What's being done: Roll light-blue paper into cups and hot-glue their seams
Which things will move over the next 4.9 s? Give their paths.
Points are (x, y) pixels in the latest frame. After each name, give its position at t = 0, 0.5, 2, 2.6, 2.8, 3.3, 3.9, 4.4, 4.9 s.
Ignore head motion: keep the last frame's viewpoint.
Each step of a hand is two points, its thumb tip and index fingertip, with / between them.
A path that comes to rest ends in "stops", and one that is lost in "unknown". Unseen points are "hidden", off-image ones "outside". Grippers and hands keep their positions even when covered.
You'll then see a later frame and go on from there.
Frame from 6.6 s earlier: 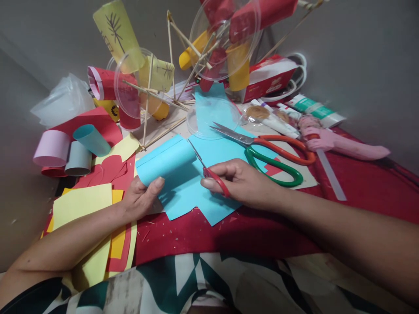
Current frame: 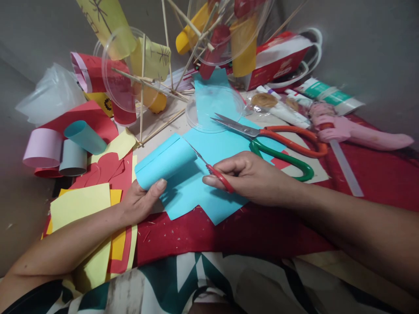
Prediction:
light-blue paper tube: (165, 161) (155, 154) (164, 147) (159, 144) (163, 145) (161, 151) (162, 158) (158, 172) (155, 171)
small red-handled scissors: (209, 167) (235, 142) (238, 117) (225, 142) (233, 140) (243, 142) (227, 127) (211, 147) (231, 151)
left hand: (163, 186)/(171, 173) (144, 163)/(151, 171) (150, 163)/(155, 166) (146, 157)/(152, 157) (153, 160)/(153, 160) (150, 156)/(150, 161) (151, 174)/(137, 145) (159, 194)/(155, 143) (166, 194)/(158, 155)
right hand: (194, 187)/(238, 184) (212, 163)/(230, 176) (250, 118)/(205, 140) (216, 159)/(194, 172) (218, 157)/(201, 172) (223, 172)/(204, 157) (234, 137)/(198, 151) (224, 147)/(190, 169) (211, 177)/(223, 177)

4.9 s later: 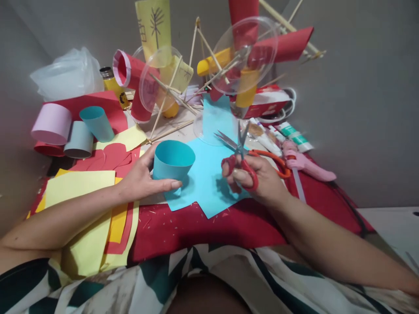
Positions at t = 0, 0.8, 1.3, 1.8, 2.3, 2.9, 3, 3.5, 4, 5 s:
light-blue paper tube: (174, 164) (181, 175) (183, 179) (184, 181) (183, 182) (183, 183) (183, 183) (182, 183) (182, 186) (182, 192)
small red-handled scissors: (239, 159) (215, 177) (210, 180) (211, 181) (211, 182) (210, 183) (210, 183) (209, 182) (208, 184) (207, 186)
left hand: (182, 184)/(176, 152) (183, 197)/(187, 165) (182, 207)/(192, 165) (181, 208)/(193, 166) (180, 209)/(192, 167) (179, 211)/(194, 168) (178, 211)/(194, 169) (177, 211)/(192, 167) (175, 215)/(193, 171) (174, 220)/(196, 181)
right hand: (224, 174)/(226, 178) (212, 189)/(235, 191) (211, 190)/(230, 192) (213, 190)/(232, 194) (213, 191)/(232, 195) (211, 191)/(229, 196) (210, 191)/(229, 196) (214, 191)/(229, 197) (211, 192)/(226, 198) (211, 195)/(227, 200)

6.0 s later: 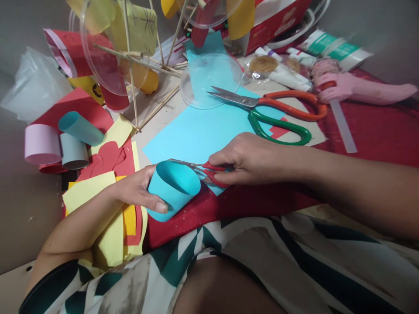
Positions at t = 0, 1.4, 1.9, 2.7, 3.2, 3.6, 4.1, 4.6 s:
light-blue paper tube: (173, 188) (172, 189) (170, 186) (129, 134) (142, 138) (141, 144) (131, 150) (137, 148)
small red-handled scissors: (202, 169) (203, 171) (202, 167) (207, 143) (206, 147) (208, 146) (213, 141) (204, 142)
left hand: (164, 219)/(184, 192) (158, 223)/(184, 195) (153, 215)/(183, 185) (140, 147)/(133, 119) (158, 153)/(140, 120) (154, 170)/(147, 117) (114, 150)/(110, 111) (134, 153)/(136, 147)
right hand: (210, 177)/(226, 179) (209, 181)/(227, 179) (209, 175)/(228, 178) (200, 160)/(230, 159) (200, 162)/(227, 162) (204, 163)/(230, 162) (204, 159)/(223, 162) (206, 156)/(220, 149)

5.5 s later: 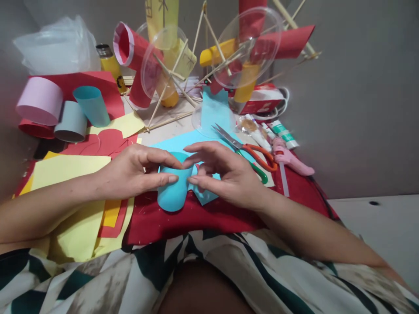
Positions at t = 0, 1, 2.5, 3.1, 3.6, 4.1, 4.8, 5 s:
light-blue paper tube: (174, 181) (181, 193) (180, 172) (183, 166) (185, 177) (187, 171) stops
left hand: (180, 180)/(185, 174) (183, 188)/(183, 182) outside outside (187, 175)/(193, 158) (159, 117)/(157, 116) (139, 109)/(130, 107) (138, 110)/(129, 107)
right hand: (189, 181)/(184, 154) (189, 186)/(186, 181) (193, 176)/(197, 183) (195, 167)/(198, 176) (193, 171)/(196, 179) (197, 173)/(202, 181) (195, 177)/(199, 186) (194, 178)/(199, 187)

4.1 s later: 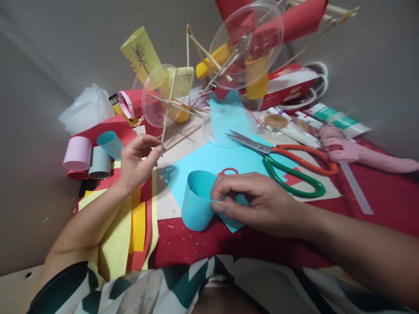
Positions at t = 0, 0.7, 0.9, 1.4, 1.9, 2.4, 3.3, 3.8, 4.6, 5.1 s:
light-blue paper tube: (200, 201) (200, 196) (199, 197) (203, 183) (202, 183) (209, 174) (202, 181) (192, 178) (171, 162) (169, 161)
left hand: (164, 148)/(162, 148) (150, 138)/(142, 140) (150, 138)/(142, 139) (154, 141)/(150, 144) (196, 203)/(196, 198) (184, 182)/(192, 176) (202, 211)/(201, 154) (198, 200)/(186, 139) (177, 181)/(171, 127) (167, 184)/(168, 125)
right hand: (210, 204)/(219, 212) (209, 208)/(217, 219) (209, 208)/(217, 220) (211, 189)/(213, 199) (209, 199)/(208, 204) (218, 191)/(210, 195) (216, 198)/(207, 203) (219, 193)/(208, 185) (213, 181)/(204, 178) (233, 192)/(227, 181)

